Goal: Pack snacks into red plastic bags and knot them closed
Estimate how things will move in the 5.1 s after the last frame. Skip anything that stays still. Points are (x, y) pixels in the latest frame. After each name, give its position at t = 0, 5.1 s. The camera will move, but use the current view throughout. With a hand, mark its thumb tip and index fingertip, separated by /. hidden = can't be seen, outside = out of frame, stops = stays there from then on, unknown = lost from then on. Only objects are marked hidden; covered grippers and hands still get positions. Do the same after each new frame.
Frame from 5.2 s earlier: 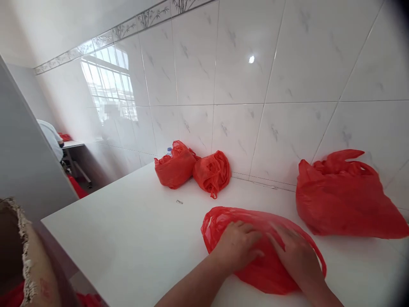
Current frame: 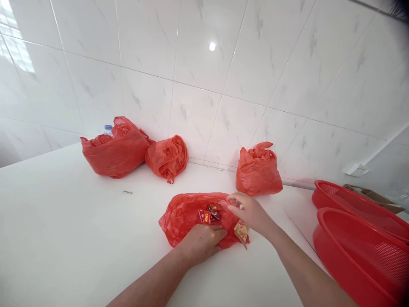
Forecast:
red plastic bag for snacks: (201, 220) (208, 215)
yellow snack packet with red print: (242, 232) (211, 209)
right hand: (230, 209)/(226, 204) (265, 211)/(261, 203)

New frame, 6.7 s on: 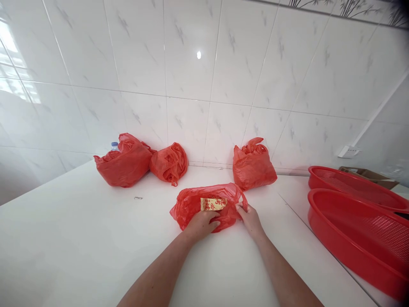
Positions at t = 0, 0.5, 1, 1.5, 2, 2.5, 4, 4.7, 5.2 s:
red plastic bag for snacks: (208, 208) (208, 208) (208, 205) (213, 206) (224, 181) (224, 192) (214, 200) (213, 201) (213, 206)
left hand: (219, 222)/(222, 219) (221, 222)/(223, 210) (218, 216)/(217, 207) (187, 192)/(182, 186) (186, 135)/(180, 131) (194, 189)/(185, 172) (200, 187)/(202, 186) (196, 183)/(201, 185) (203, 187)/(204, 186)
right hand: (237, 206)/(236, 209) (238, 204)/(236, 207) (242, 200)/(237, 205) (242, 197)/(240, 202) (264, 140)/(262, 143) (254, 192)/(250, 174) (231, 185)/(228, 185) (232, 181)/(232, 190) unknown

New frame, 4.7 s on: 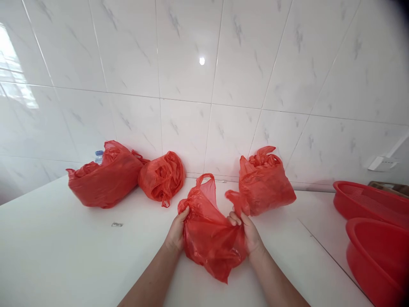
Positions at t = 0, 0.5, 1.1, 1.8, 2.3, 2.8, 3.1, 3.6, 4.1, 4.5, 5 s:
red plastic bag for snacks: (213, 237) (212, 245) (222, 254) (219, 257) (220, 255) (222, 253) (223, 255) (213, 259) (214, 255) (215, 257) (220, 260)
left hand: (191, 207)/(198, 209) (200, 214)/(201, 211) (218, 227)/(214, 208) (209, 220)/(208, 207) (207, 220)/(210, 214) (211, 221)/(208, 226) (207, 219)/(205, 225) (203, 217)/(204, 222) (204, 216)/(203, 218) (210, 223)/(207, 225) (211, 234)/(208, 235)

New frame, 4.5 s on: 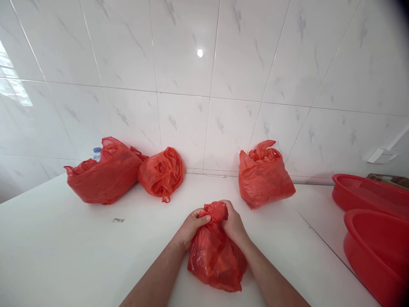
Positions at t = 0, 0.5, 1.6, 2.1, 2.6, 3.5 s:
red plastic bag for snacks: (216, 250) (220, 252) (210, 232) (200, 241) (156, 238) (59, 232)
red bag stuffed with spare bags: (264, 177) (264, 177) (264, 177) (264, 177) (264, 177) (277, 173)
left hand: (211, 217)/(207, 219) (211, 228)/(208, 228) (177, 199)/(178, 204) unknown
right hand: (218, 216)/(218, 205) (224, 217)/(221, 210) (246, 208)/(245, 209) (214, 221)/(214, 226) (240, 203)/(243, 193) (266, 190)/(288, 188)

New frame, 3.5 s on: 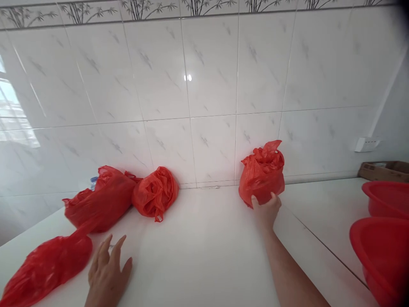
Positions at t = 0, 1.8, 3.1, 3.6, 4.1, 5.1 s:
red bag stuffed with spare bags: (262, 177) (252, 176) (231, 176) (219, 177) (225, 180) (227, 182)
crumpled empty red plastic bag: hidden hidden (246, 149) (240, 215) (242, 241) (242, 241)
left hand: (126, 256)/(123, 238) (124, 252)/(120, 246) (123, 253)/(124, 246) stops
right hand: (253, 195)/(274, 190) (267, 184)/(271, 182) (242, 145)/(243, 145) (228, 200)/(225, 191) (226, 165)/(231, 166) (245, 171)/(242, 169)

